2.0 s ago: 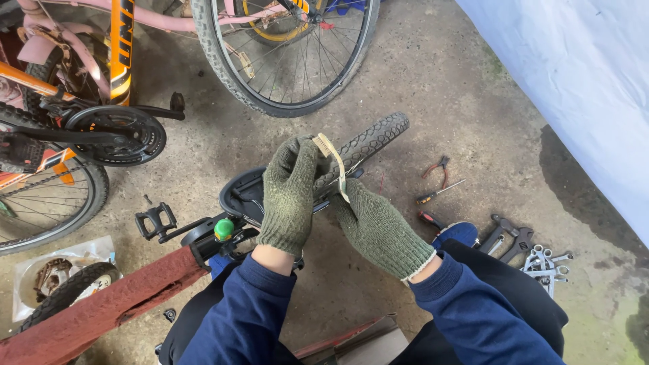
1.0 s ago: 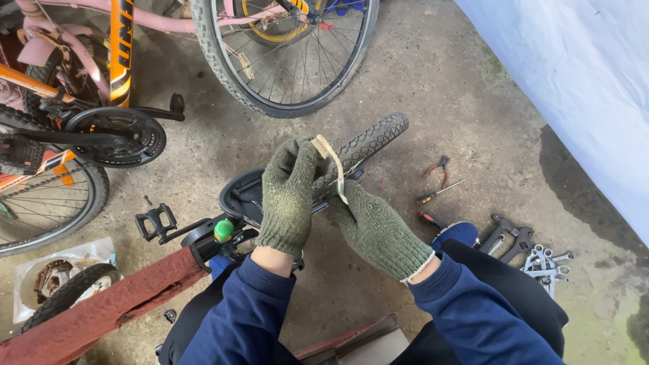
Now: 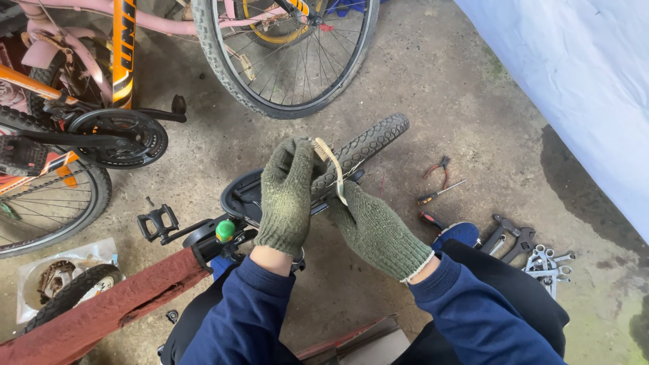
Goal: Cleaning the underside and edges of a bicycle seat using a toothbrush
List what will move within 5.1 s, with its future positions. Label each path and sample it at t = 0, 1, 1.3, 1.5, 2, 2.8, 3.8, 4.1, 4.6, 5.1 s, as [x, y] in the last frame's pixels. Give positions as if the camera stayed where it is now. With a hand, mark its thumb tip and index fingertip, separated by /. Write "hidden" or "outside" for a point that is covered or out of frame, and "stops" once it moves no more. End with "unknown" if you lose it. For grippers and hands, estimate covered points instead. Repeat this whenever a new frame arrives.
left hand: [313, 140]/[319, 157] [314, 142]/[319, 160] [299, 142]/[307, 158] [317, 143]/[322, 160] [307, 141]/[313, 155] [331, 150]/[333, 165] [330, 144]/[333, 160] [312, 141]/[317, 157] [309, 140]/[315, 153] [325, 146]/[327, 161]

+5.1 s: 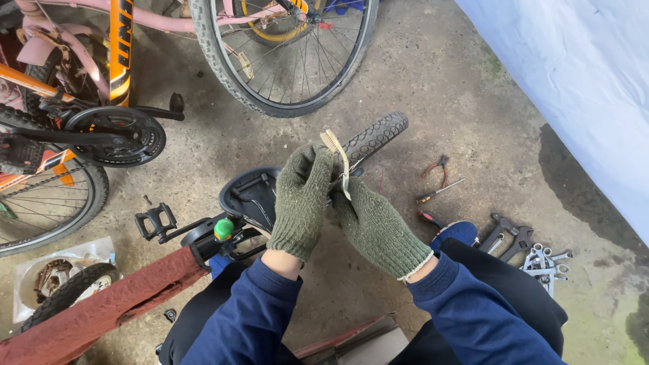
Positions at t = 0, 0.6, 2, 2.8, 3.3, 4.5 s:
left hand: [324, 146]/[326, 160] [327, 144]/[329, 161] [308, 139]/[316, 158] [316, 142]/[323, 160] stops

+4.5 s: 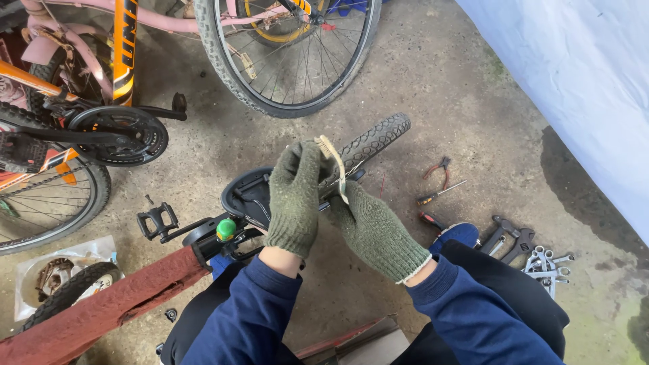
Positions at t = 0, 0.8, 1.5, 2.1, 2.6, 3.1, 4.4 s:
left hand: [316, 142]/[320, 155] [329, 151]/[329, 167] [315, 144]/[323, 158] [309, 146]/[317, 161] [317, 145]/[324, 161] [322, 146]/[325, 161] [304, 137]/[312, 155]

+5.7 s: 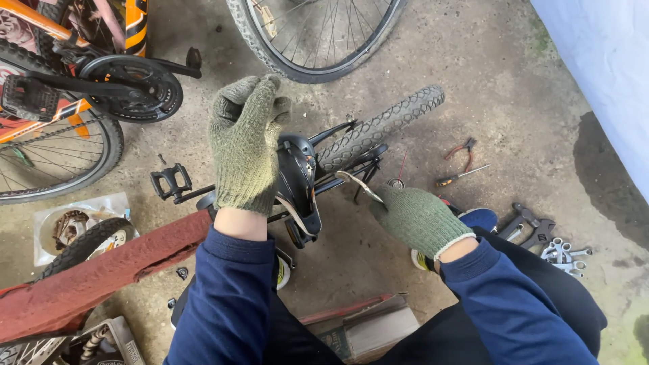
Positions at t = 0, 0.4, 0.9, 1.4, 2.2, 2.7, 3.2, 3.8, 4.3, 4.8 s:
cream and green toothbrush: [360, 184] [332, 165] [338, 152] [316, 163] [360, 100] [406, 105] [406, 127] [398, 133] [391, 138] [392, 137]
black bicycle seat: [294, 182] [294, 182] [294, 182] [283, 180] [319, 132] [363, 139] [379, 135] [381, 139] [376, 142] [377, 145]
left hand: [270, 83]/[254, 86] [218, 85]/[203, 80] [218, 95]/[208, 75] [233, 100]/[225, 79] [241, 107]/[239, 84] [323, 123]/[310, 91] [344, 136]/[345, 115] [346, 128]/[348, 114] stops
right hand: [375, 208]/[384, 204] [357, 197]/[347, 180] [350, 190]/[351, 169] [310, 195]/[321, 182] [350, 137]/[357, 142] [396, 139]/[406, 136] [401, 151]/[420, 144] [391, 160]/[406, 155] [395, 162]/[402, 149] [398, 166]/[402, 154]

